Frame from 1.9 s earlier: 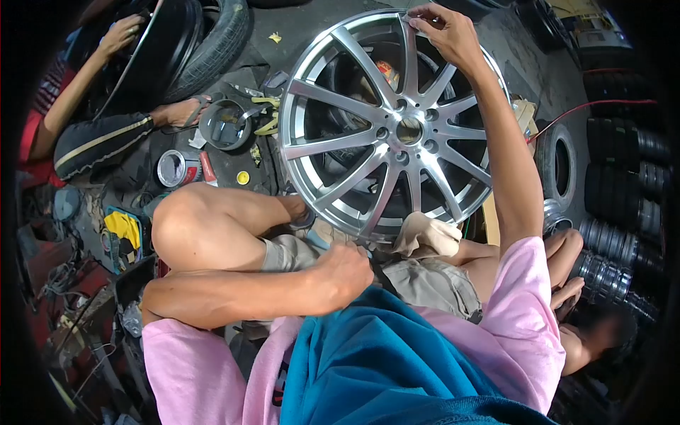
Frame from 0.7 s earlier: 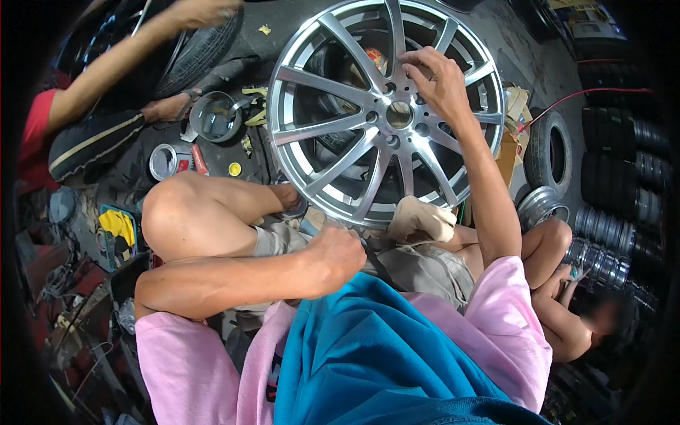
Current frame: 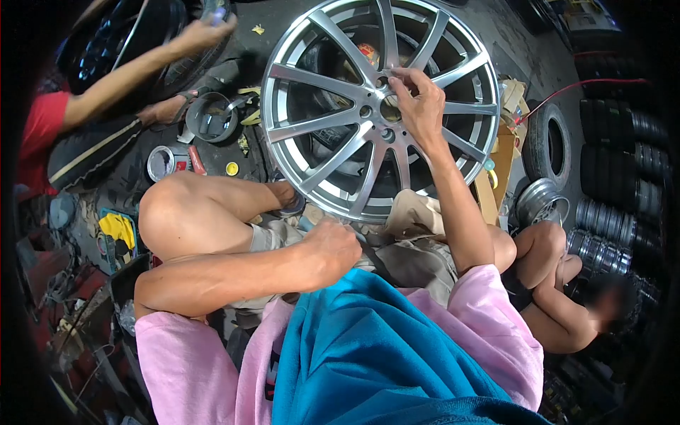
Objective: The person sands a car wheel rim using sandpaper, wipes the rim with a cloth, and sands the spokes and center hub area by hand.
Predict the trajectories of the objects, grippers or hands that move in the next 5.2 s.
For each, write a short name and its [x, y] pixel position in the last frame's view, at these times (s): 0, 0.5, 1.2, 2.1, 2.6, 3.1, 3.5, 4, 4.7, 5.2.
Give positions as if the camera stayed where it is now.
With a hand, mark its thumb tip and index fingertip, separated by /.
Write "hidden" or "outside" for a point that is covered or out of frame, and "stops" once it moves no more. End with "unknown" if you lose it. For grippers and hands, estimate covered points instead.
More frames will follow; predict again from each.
flat metal blade with yellow taped grip: [387, 76] [376, 98] [377, 93] [376, 130] [386, 89] [385, 85] [388, 89] [380, 81] [379, 81] [376, 74]
left hand: [337, 260]/[337, 253] [341, 261]/[335, 258] [347, 253]/[344, 242] [363, 100]/[349, 107] [394, 115]/[381, 108] [391, 119]/[374, 116] [391, 122]/[378, 118] [383, 116]/[371, 112] [384, 120]/[373, 113] [382, 111]/[371, 105]
right hand: [392, 81]/[395, 70] [376, 81]/[383, 78] [381, 75]/[385, 71] [374, 130]/[377, 115] [374, 105]/[386, 86] [372, 99]/[383, 83] [376, 102]/[387, 87] [370, 94]/[378, 79] [371, 95]/[379, 78] [367, 90]/[378, 71]

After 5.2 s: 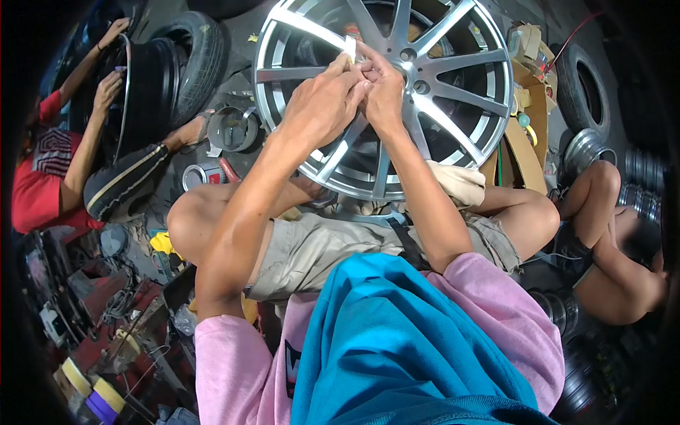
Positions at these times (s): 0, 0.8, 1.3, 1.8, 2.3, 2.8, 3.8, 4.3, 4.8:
flat metal blade with yellow taped grip: [351, 50] [312, 30] [281, 19] [328, 3] [305, 26] [316, 29] [316, 28] [349, 27] [393, 58]
left hand: [365, 86]/[355, 83] [322, 50]/[323, 38] [283, 30]/[290, 38] [309, 47]/[296, 56] [325, 75]/[309, 81] [329, 76]/[311, 83] [329, 76]/[302, 90] [328, 73]/[307, 81] [359, 74]/[341, 76]
right hand: [350, 69]/[356, 46] [309, 40]/[319, 23] [279, 27]/[290, 11] [326, 7]/outside [315, 22]/[316, 13] [325, 27]/[326, 20] [325, 22]/[325, 19] [344, 24]/[342, 23] [390, 57]/[393, 46]

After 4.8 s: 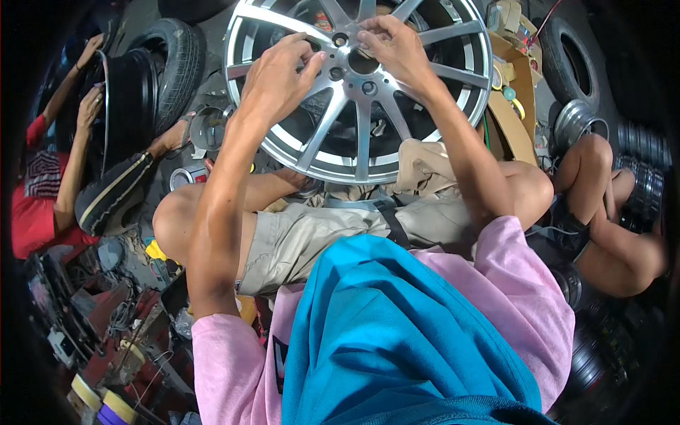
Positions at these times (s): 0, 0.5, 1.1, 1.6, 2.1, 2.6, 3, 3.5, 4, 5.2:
flat metal blade with yellow taped grip: [362, 38] [341, 48] [324, 36] [336, 34] [305, 22] [296, 22] [293, 21] [294, 20] [376, 8] [379, 131]
left hand: [325, 57]/[309, 62] [319, 49]/[301, 51] [333, 67]/[317, 72] [325, 71]/[308, 75] [318, 62]/[301, 65] [312, 59]/[296, 66] [311, 60]/[297, 64] [311, 60]/[295, 67] [294, 46]/[278, 52] [370, 105]/[359, 108]
right hand: [359, 37]/[361, 26] [341, 48]/[346, 41] [323, 41]/[328, 29] [340, 39]/[342, 28] [314, 21]/[310, 18] [299, 21]/[299, 16] [298, 20]/[298, 17] [300, 21]/[297, 18] outside [374, 121]/[366, 118]

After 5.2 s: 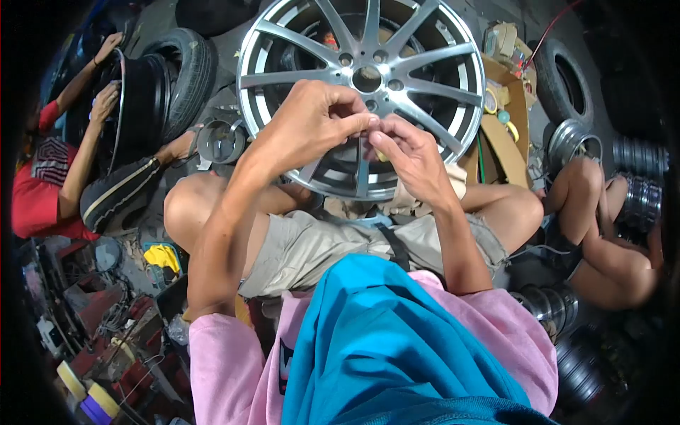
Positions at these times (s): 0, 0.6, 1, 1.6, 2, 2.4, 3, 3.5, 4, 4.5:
flat metal blade with yellow taped grip: [377, 147] [382, 111] [343, 138] [395, 122] [407, 128] [256, 187] [244, 205] [246, 207] stops
left hand: [370, 122]/[360, 126] [310, 163]/[301, 150] [310, 156]/[300, 146] [377, 130]/[372, 124] [404, 138]/[396, 140] [223, 156]/[229, 170] [242, 204]/[240, 199] [256, 208]/[251, 207] [270, 196]/[267, 191] [256, 184]/[256, 188]
right hand: [373, 137]/[366, 135] [384, 110]/[377, 112] [347, 143]/[342, 146] [398, 127]/[392, 126] [408, 137]/[405, 126] [308, 215]/[290, 175] [307, 175]/[299, 164] [316, 147]/[307, 140] [328, 155]/[320, 148] [336, 156]/[331, 152]

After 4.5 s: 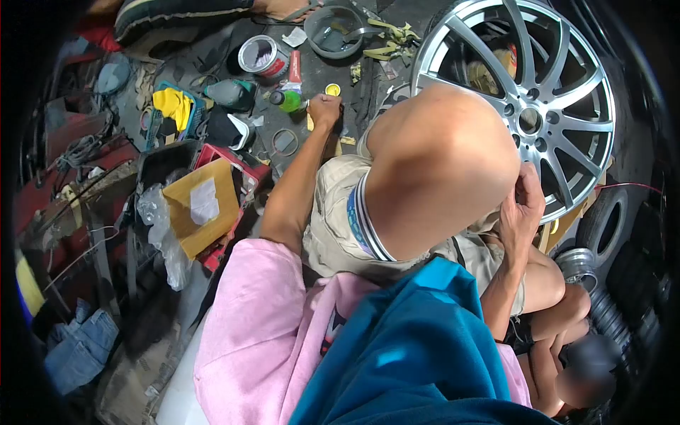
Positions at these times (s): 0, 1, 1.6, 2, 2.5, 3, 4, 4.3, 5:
thin narrow metal scraper: hidden [339, 84] [556, 102] [561, 148] [543, 114] [537, 88] [536, 86] [539, 89] [535, 109]
left hand: [336, 97]/[332, 100] [338, 89]/[341, 90] [563, 108]/[551, 99] [571, 149]/[559, 132] [529, 152]/[522, 132] [517, 188]/[518, 163] [515, 194]/[515, 170] [513, 194]/[513, 169] [523, 167]/[515, 143]
right hand: [505, 170]/[503, 162] [486, 171]/[485, 163] [559, 115]/[543, 99] [580, 151]/[573, 136] [544, 117]/[538, 111] [535, 91]/[535, 93] [535, 89]/[536, 90] [539, 91]/[539, 92] [536, 112]/[534, 104]

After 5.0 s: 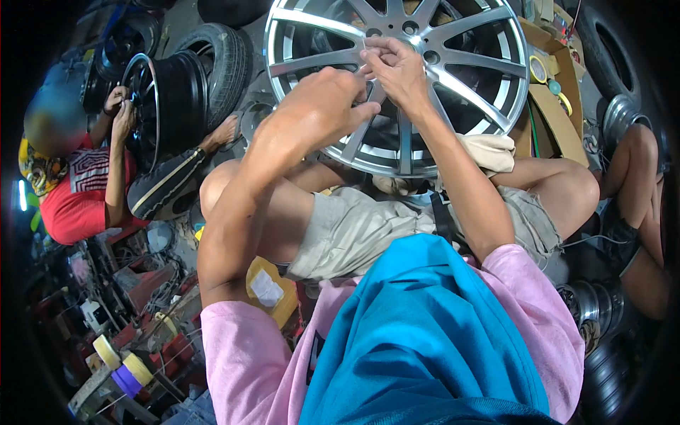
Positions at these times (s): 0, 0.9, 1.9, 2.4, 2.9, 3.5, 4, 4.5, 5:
flat metal blade with yellow taped grip: hidden hidden [289, 189] [289, 189] [317, 171] [419, 115] [390, 75] hidden hidden
thin narrow metal scraper: [365, 50] [331, 67] hidden hidden hidden hidden hidden hidden hidden
left hand: [373, 112]/[357, 102] [321, 83]/[308, 83] [313, 187]/[311, 191] [309, 189]/[301, 195] [298, 191]/[295, 192] [440, 141]/[425, 140] [381, 144]/[363, 141] [394, 179]/[384, 160] [385, 181]/[378, 161]
right hand: [364, 52]/[364, 47] [330, 70]/[328, 70] [391, 127]/[392, 126] [371, 134]/[373, 132] [369, 140]/[369, 135] [432, 121]/[423, 103] [383, 62]/[385, 64] outside [273, 9]/[275, 4]

